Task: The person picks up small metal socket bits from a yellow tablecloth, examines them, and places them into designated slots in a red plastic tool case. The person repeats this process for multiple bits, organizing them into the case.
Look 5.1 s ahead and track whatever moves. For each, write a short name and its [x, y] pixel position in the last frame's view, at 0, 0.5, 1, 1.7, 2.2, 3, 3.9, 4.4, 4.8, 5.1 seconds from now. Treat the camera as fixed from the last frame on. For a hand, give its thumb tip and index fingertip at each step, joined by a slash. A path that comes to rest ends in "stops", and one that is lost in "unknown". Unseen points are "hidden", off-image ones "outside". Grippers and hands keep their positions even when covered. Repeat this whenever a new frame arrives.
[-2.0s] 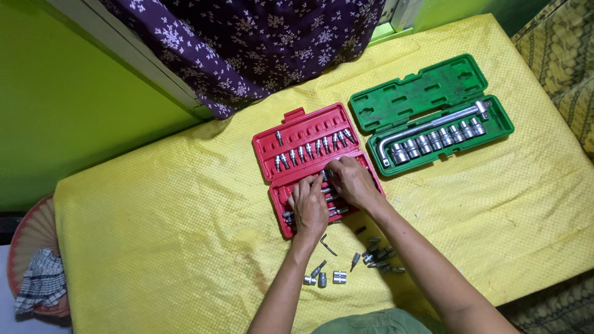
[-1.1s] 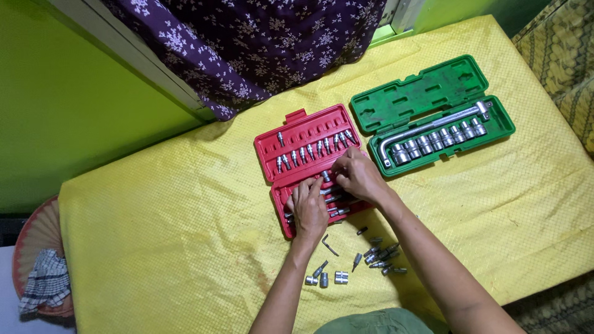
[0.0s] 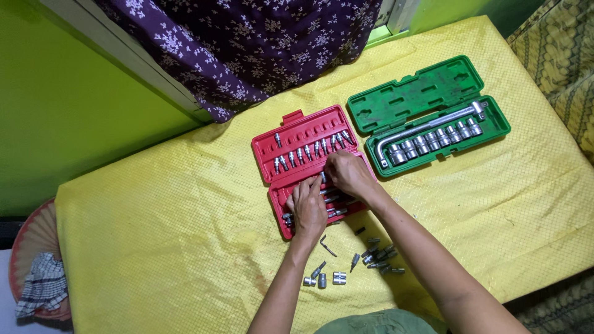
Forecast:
small chrome socket: hidden [328, 175] [350, 166] stops
small chrome socket: hidden hidden hidden hidden [367, 240] [375, 252] [367, 253] [372, 254] [375, 252] [375, 249]
left hand: [318, 195]/[319, 177] [319, 195]/[318, 178] [324, 204]/[327, 193] [337, 259]/[343, 251] [345, 265]/[346, 255] [376, 260]/[373, 254] [362, 249]/[366, 259] [365, 250]/[365, 248] [374, 258]/[375, 254] [375, 256]/[373, 248]
right hand: [330, 167]/[331, 168] [334, 176]/[335, 172] [354, 191]/[350, 185] [380, 241]/[377, 237] [370, 242]/[368, 236] [372, 238]/[368, 244] [374, 251]/[370, 254] [379, 259]/[372, 252] [381, 243]/[374, 242] [384, 246]/[374, 241]

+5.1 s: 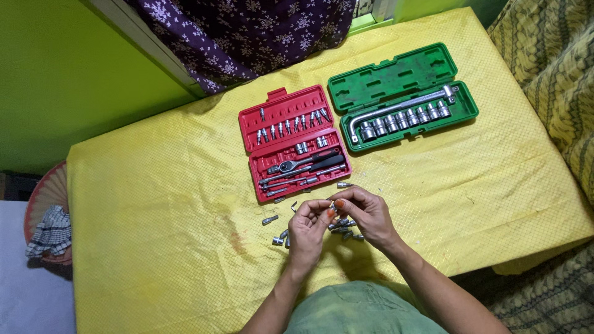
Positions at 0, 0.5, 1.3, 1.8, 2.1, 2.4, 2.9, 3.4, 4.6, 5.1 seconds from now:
small chrome socket: [332, 206] [331, 206] [329, 209] [330, 209] [328, 211] [331, 211] [331, 214] [317, 206] [328, 210] [327, 211]
left hand: [332, 212]/[331, 205] [330, 212]/[327, 204] [328, 214]/[328, 206] [330, 214]/[325, 203] [330, 217]/[327, 208] [330, 219]/[329, 209] [331, 219]/[328, 209] [321, 211]/[318, 200] [327, 213]/[326, 208] [328, 216]/[327, 210]
right hand: [340, 202]/[333, 199] [337, 202]/[330, 199] [336, 206]/[332, 199] stops

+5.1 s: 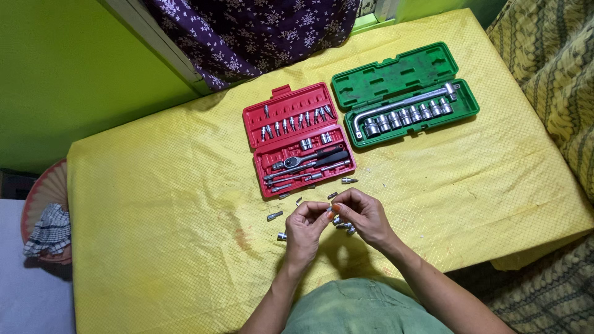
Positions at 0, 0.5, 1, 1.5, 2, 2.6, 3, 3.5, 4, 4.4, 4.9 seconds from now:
small chrome socket: [330, 209] [332, 211] [331, 208] [332, 205] [333, 206] [331, 204] [330, 207] [330, 206] [336, 199] [339, 191] [344, 165]
left hand: [332, 213]/[330, 207] [334, 215]/[330, 208] [330, 212]/[329, 204] [329, 208]/[329, 199] [334, 211]/[333, 198] [328, 209]/[327, 203] [329, 210]/[330, 212] [324, 202]/[331, 209] [331, 199]/[333, 197] [333, 193]/[331, 195] [330, 178]/[334, 176]
right hand: [336, 206]/[334, 205] [337, 204]/[335, 206] [338, 203]/[335, 203] [340, 204]/[336, 203] [340, 202]/[337, 200] [335, 204]/[331, 199] [334, 203]/[331, 204] [336, 204]/[330, 200] [343, 192]/[342, 197] [344, 186]/[338, 185] [347, 168]/[342, 163]

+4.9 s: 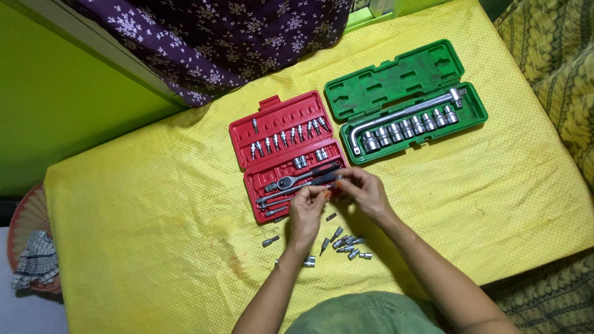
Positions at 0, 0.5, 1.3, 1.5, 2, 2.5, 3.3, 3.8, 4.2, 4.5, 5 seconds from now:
small chrome socket: [339, 177] [330, 148] [324, 152] [324, 153] [329, 154] stops
small chrome socket: hidden hidden hidden hidden hidden hidden hidden [305, 216] [304, 215] [300, 216] [318, 232]
short chrome socket: hidden hidden hidden hidden hidden hidden hidden [275, 294] [292, 308] stops
left hand: [324, 195]/[328, 192] [312, 165]/[313, 158] [313, 167]/[312, 158] [313, 167]/[312, 157] [310, 172]/[312, 163] [306, 226]/[310, 220] [295, 235]/[277, 219] [283, 236]/[288, 230] [280, 243]/[281, 233] [285, 241]/[287, 231] [315, 241]/[315, 232]
right hand: [342, 182]/[336, 177] [331, 149]/[328, 141] [326, 154]/[324, 148] [328, 157]/[326, 154] [340, 163]/[332, 156] [348, 222]/[344, 219] [333, 220]/[326, 212] [326, 221]/[324, 217] [308, 226]/[303, 214] [307, 219]/[303, 215] [320, 231]/[318, 228]

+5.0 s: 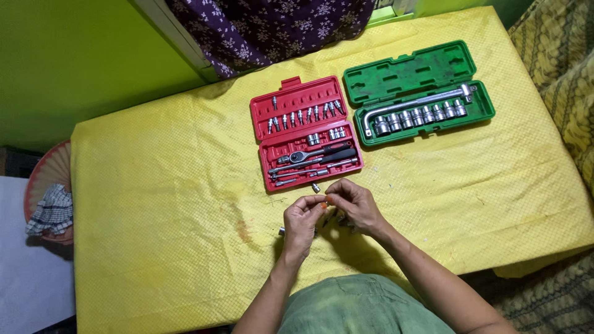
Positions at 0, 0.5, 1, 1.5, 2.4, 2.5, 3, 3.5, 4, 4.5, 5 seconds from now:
left hand: [323, 205]/[324, 198] [332, 208]/[332, 201] [336, 211]/[335, 202] [331, 208]/[331, 199] [332, 205]/[332, 198] [331, 205]/[332, 198] [330, 205]/[332, 198] [333, 211]/[327, 192] [333, 210]/[331, 202] stops
right hand: [329, 197]/[327, 195] [333, 194]/[333, 198] [335, 195]/[333, 198] [337, 195]/[333, 197] [342, 194]/[338, 196] [344, 193]/[337, 195] [335, 201]/[330, 197] [338, 195]/[334, 197] [339, 196]/[335, 198] [336, 198]/[332, 199] [334, 200]/[330, 201]

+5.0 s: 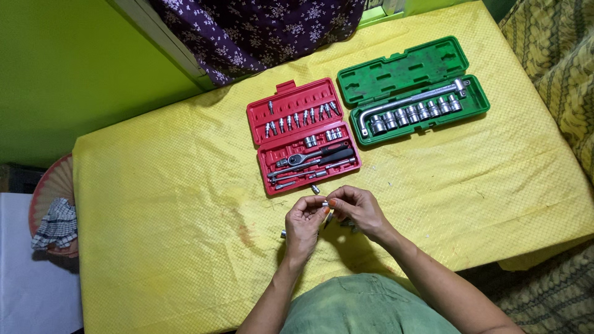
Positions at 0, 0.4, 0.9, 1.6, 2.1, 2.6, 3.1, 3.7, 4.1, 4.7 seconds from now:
small chrome socket: [326, 203] [325, 203] [326, 203] [327, 204] [325, 206] [328, 206] [327, 205] [328, 203] [329, 186] [331, 148]
left hand: [328, 208]/[326, 199] [322, 205]/[322, 195] [325, 209]/[324, 199] [324, 208]/[323, 201] [323, 210]/[323, 204] [324, 209]/[324, 203] [325, 209]/[324, 202] [324, 205]/[323, 199] [324, 191]/[326, 183] [313, 160]/[315, 148]
right hand: [331, 200]/[328, 202] [332, 205]/[328, 199] [330, 204]/[327, 199] [332, 208]/[330, 202] [333, 205]/[330, 203] [334, 209]/[331, 203] [334, 203]/[330, 203] [334, 206]/[330, 201] [336, 192]/[332, 182] [331, 151]/[327, 140]

